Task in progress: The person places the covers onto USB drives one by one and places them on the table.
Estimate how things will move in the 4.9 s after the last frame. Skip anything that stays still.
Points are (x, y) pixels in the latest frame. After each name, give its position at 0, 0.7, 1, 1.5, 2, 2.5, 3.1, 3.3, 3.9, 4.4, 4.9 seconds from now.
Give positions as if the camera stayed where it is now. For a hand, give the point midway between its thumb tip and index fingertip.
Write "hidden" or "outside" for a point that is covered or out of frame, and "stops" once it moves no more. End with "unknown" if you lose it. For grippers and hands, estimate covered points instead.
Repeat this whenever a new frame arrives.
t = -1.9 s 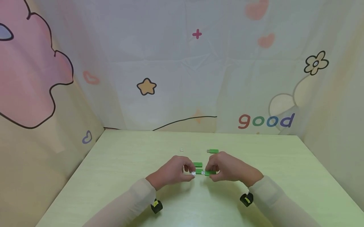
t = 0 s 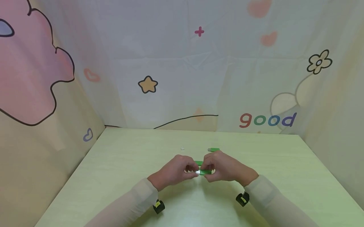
green USB drive: (205, 172) (204, 170) (203, 166) (200, 158) (198, 157) stops
clear USB cover: (197, 172) (197, 170) (197, 166) (194, 158) stops
left hand: (198, 170) (199, 168) (198, 164) (195, 157) (193, 155) stops
right hand: (203, 172) (202, 168) (202, 165) (203, 158) (200, 156) stops

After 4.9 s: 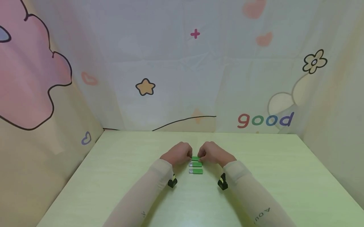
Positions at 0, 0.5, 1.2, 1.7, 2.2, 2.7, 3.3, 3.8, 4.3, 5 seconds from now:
clear USB cover: (180, 149) (180, 149) (180, 149) (180, 149) (180, 149) (181, 150) (179, 150) (178, 150) (177, 152) (184, 157)
left hand: (191, 156) (191, 156) (187, 147) (182, 147) (180, 149) (181, 149) (179, 149) (179, 149) (178, 150) (185, 157)
right hand: (199, 157) (199, 156) (203, 149) (208, 148) (210, 149) (211, 151) (210, 152) (210, 151) (211, 152) (209, 157)

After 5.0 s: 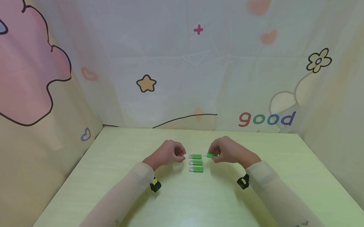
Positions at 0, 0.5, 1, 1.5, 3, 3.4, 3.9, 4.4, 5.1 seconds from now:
green USB drive: (210, 155) (208, 160) (206, 164) (205, 166) (203, 166) (204, 165) (202, 163) (200, 156) (197, 149)
clear USB cover: (185, 156) (191, 162) (193, 165) (195, 165) (196, 166) (197, 165) (195, 163) (193, 156) (192, 149)
left hand: (185, 155) (190, 161) (192, 164) (194, 165) (196, 165) (197, 165) (196, 163) (195, 156) (192, 148)
right hand: (210, 155) (207, 160) (206, 163) (204, 165) (203, 165) (203, 165) (201, 163) (200, 156) (199, 148)

